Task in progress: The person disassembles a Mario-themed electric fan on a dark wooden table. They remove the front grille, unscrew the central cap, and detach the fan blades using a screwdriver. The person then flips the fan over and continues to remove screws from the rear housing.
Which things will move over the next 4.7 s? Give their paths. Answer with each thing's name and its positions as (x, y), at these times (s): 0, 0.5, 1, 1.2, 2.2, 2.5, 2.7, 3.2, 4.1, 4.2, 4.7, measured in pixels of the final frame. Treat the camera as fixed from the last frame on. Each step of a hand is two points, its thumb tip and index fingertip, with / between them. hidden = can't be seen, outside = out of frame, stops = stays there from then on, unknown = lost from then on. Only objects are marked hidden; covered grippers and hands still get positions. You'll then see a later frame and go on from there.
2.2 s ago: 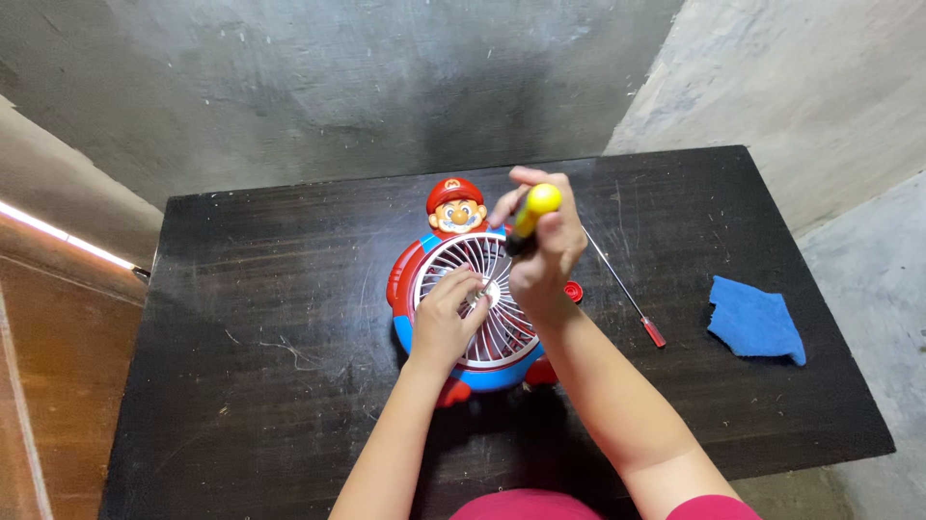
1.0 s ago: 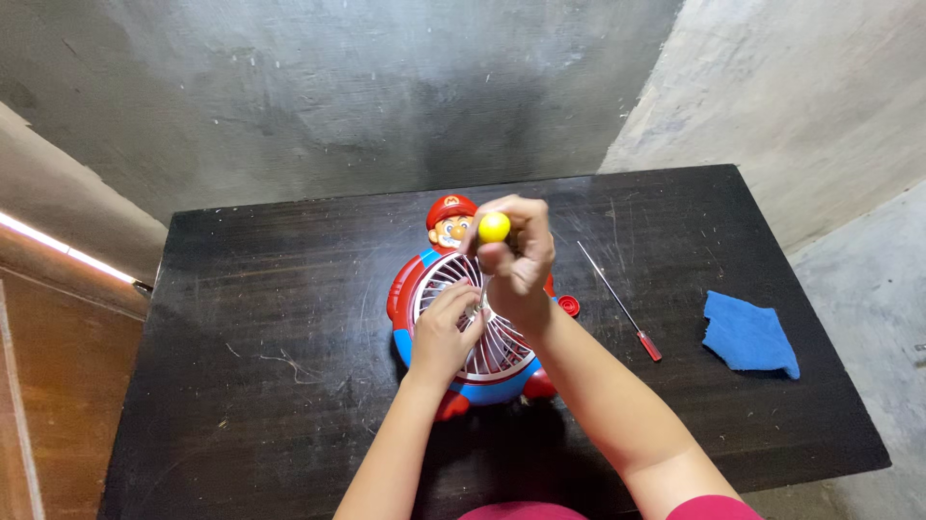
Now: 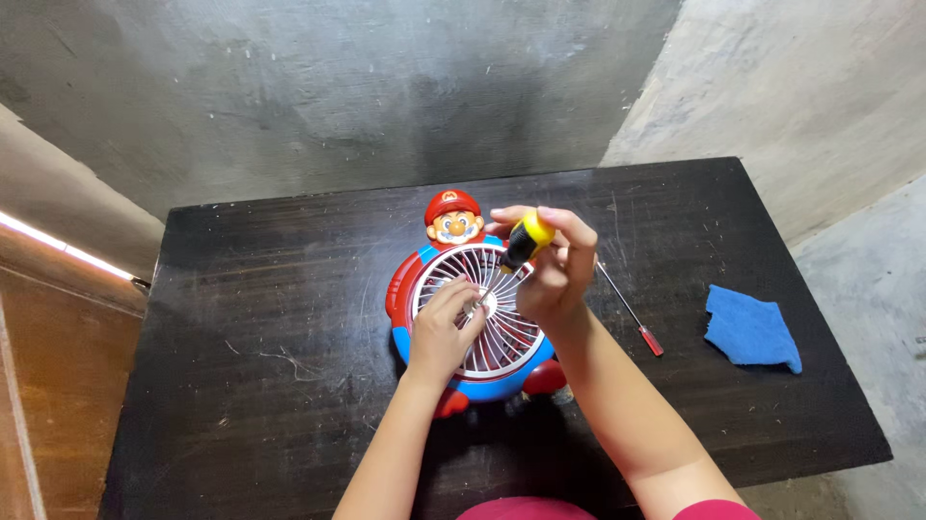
yellow and black screwdriver: (527, 240) (525, 232) (516, 228) (517, 236) (565, 235) (607, 244) (664, 255) (763, 285) (666, 302) stops
left hand: (483, 309)/(477, 297) (483, 309)/(477, 297) (483, 310)/(477, 297) (483, 310)/(477, 298) (484, 309)/(476, 297) (485, 309)/(476, 297) (490, 310)/(477, 296) (496, 310)/(485, 296) (501, 316)/(489, 296) stops
right hand: (531, 243)/(549, 208) (498, 255)/(543, 207) (489, 245)/(534, 197) (502, 250)/(535, 203) (498, 251)/(527, 213) (537, 257)/(565, 221) (587, 260)/(617, 228) (688, 272)/(715, 257) (621, 291)/(640, 281) stops

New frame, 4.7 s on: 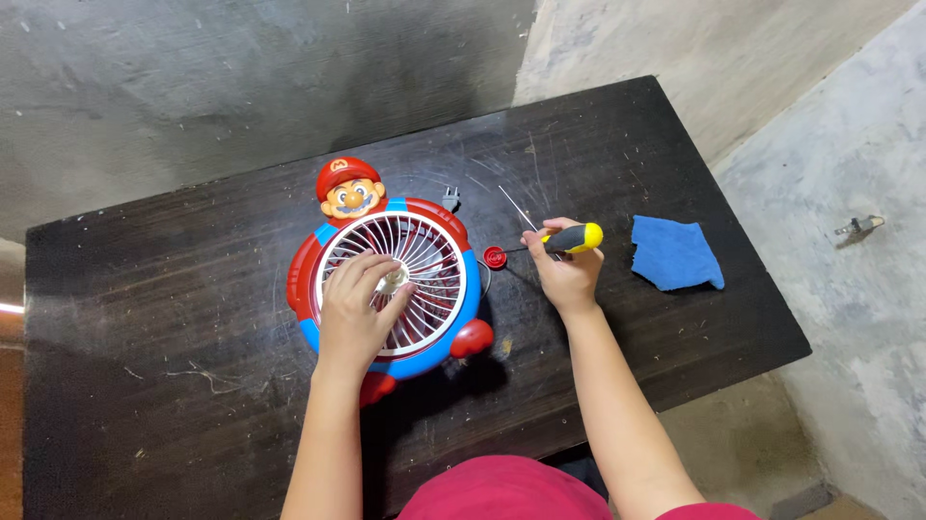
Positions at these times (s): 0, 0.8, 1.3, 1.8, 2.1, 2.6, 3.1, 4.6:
yellow and black screwdriver: (573, 238) (623, 232) (633, 229) (636, 226) (638, 226) (670, 229) (479, 280) (590, 304)
small white retaining disc: (394, 276) (394, 276) (394, 276) (394, 276) (394, 276) (394, 276) (386, 271) (559, 287)
left hand: (410, 289)/(396, 268) (575, 335)/(554, 288) (524, 285)/(512, 262) (526, 282)/(507, 258) (528, 282)/(506, 258) (599, 350)/(584, 303) (387, 284)/(378, 262) (565, 299)/(560, 281)
right hand: (527, 237)/(545, 223) (571, 223)/(591, 213) (579, 224)/(596, 213) (580, 223)/(597, 212) (583, 223)/(599, 212) (607, 208)/(614, 204) (453, 252)/(456, 233) (565, 288)/(573, 266)

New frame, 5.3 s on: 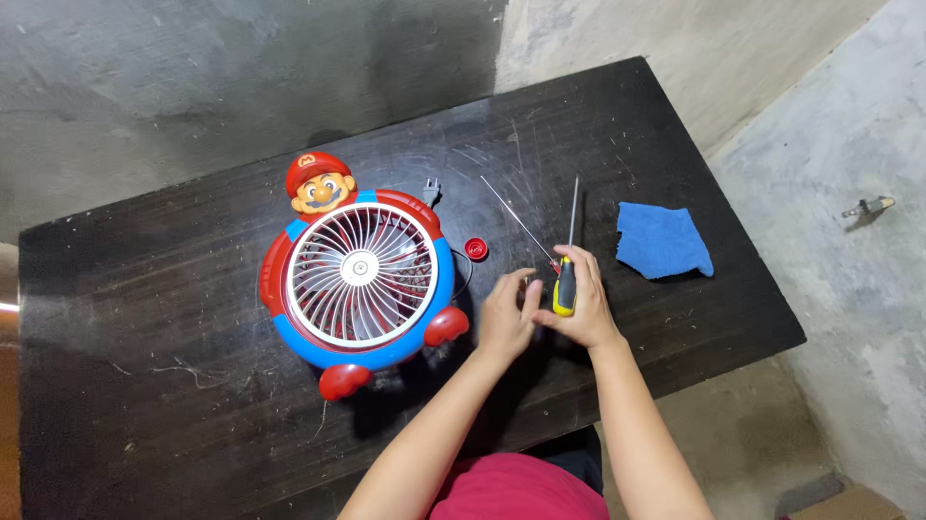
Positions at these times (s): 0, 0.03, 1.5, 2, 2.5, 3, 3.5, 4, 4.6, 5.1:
white round fan grille: (360, 272) (360, 272) (360, 272) (360, 272) (346, 274) (342, 273) (346, 265) (469, 200) (544, 199) (544, 195)
yellow and black screwdriver: (564, 286) (565, 286) (591, 273) (567, 295) stops
left hand: (539, 288)/(530, 273) (542, 287)/(537, 275) (570, 325)/(566, 275) (457, 337)/(450, 308) (347, 332)/(296, 273) (334, 328)/(289, 270) (327, 318)/(277, 266) (352, 279)/(337, 251) (350, 283)/(345, 261) (352, 281)/(344, 255)
right hand: (527, 318)/(559, 246) (531, 316)/(560, 246) (576, 266)/(585, 250) (442, 288)/(451, 249) (375, 321)/(359, 250) (378, 315)/(359, 246) (386, 307)/(377, 239) (475, 251)/(509, 209) (536, 230)/(576, 207) (535, 225)/(574, 200)

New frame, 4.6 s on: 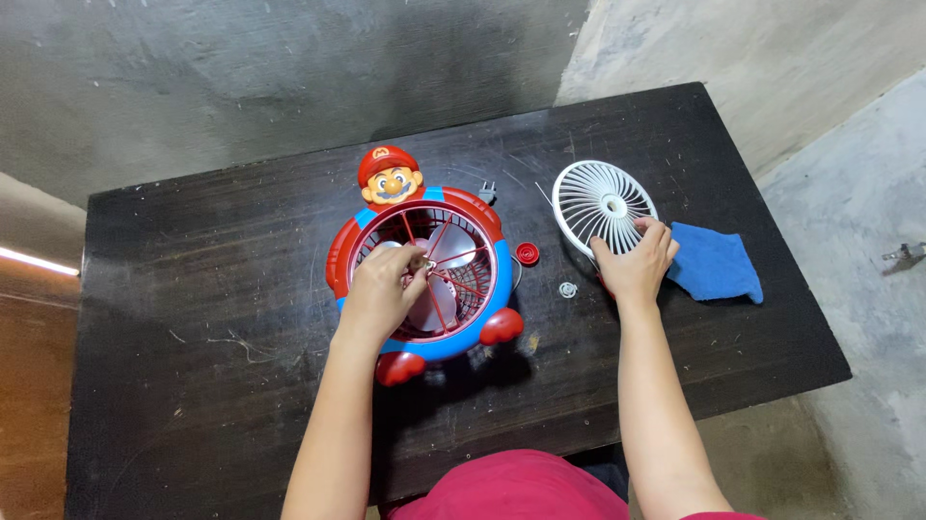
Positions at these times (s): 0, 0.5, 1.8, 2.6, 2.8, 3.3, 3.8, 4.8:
cream plastic hub piece: (425, 267) (422, 263) (425, 266) (415, 269) (420, 284) (430, 287) (439, 298) (469, 308)
left hand: (423, 272)/(422, 250) (426, 270)/(423, 244) (438, 276)/(429, 246) (420, 282)/(409, 252) (424, 295)/(416, 262) (421, 305)/(416, 284) (427, 315)/(425, 302) (452, 315)/(439, 284)
right hand: (596, 240)/(639, 221) (593, 236)/(636, 215) (588, 238)/(626, 217) (458, 293)/(456, 262) (439, 299)/(427, 272) (445, 295)/(439, 274) (453, 305)/(449, 286) (490, 305)/(482, 294)

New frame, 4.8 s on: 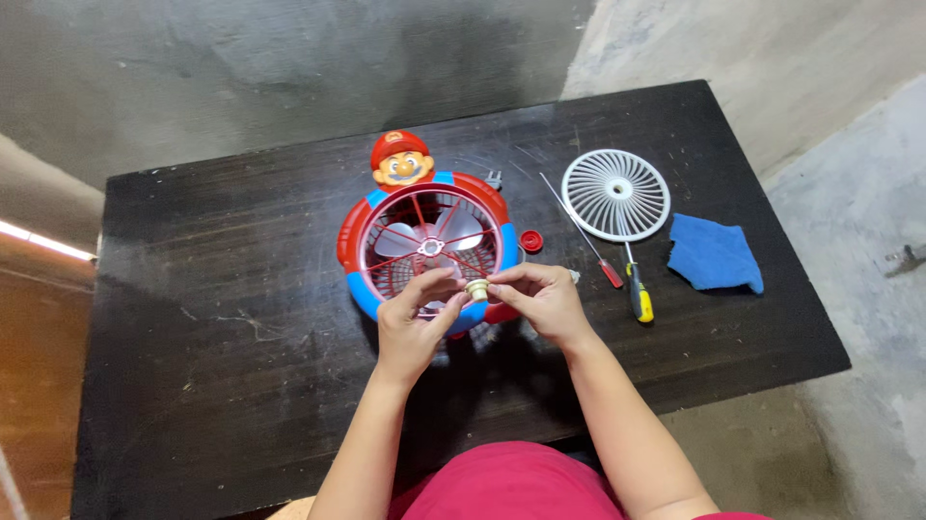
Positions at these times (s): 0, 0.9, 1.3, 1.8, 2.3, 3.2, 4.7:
Mario-themed fan body: (430, 256) (430, 256) (430, 256) (430, 256) (430, 256) (430, 256) (394, 245)
small red round cap: (531, 241) (531, 241) (531, 241) (531, 241) (525, 238) (550, 238) (550, 239)
small white retaining disc: (574, 276) (574, 276) (574, 276) (567, 273) (560, 254) hidden (550, 254)
cream plastic hub piece: (477, 290) (584, 262) (562, 252) (564, 242) stops
left hand: (461, 297)/(449, 266) (575, 273)/(571, 261) (551, 263)/(543, 250) (565, 291)/(554, 258) (551, 273)/(541, 240) (562, 275)/(557, 240) (363, 282)/(300, 235)
right hand: (497, 289)/(490, 278) (579, 275)/(582, 254) (560, 259)/(563, 240) (572, 262)/(579, 244) (558, 266)/(563, 245) (568, 257)/(576, 238) (477, 248)/(480, 229)

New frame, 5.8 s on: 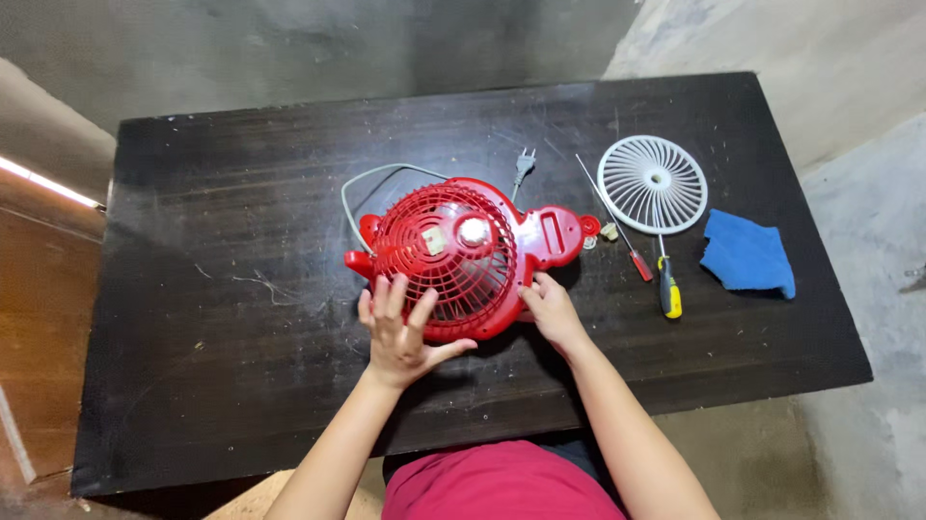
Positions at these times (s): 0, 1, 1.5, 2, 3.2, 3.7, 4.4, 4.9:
Mario-themed fan body: (449, 259) (470, 249) (504, 243) (504, 243) (431, 213) (431, 219) (439, 220) hidden
red-handled screwdriver: (641, 266) (641, 266) (629, 270) (752, 253) (547, 327) (616, 304) (573, 288) (531, 281)
left hand: (471, 340)/(431, 291) (478, 255)/(464, 216) (574, 303)/(576, 264) (544, 266)/(536, 234) (480, 275)/(459, 226) (457, 293)/(463, 233) (495, 279)/(473, 223) unknown
right hand: (519, 285)/(513, 276) (592, 266)/(603, 265) (621, 269)/(629, 264) (731, 241)/(757, 236) (545, 343)/(555, 307) (612, 316)/(640, 277) (572, 304)/(586, 265) (523, 279)/(549, 283)

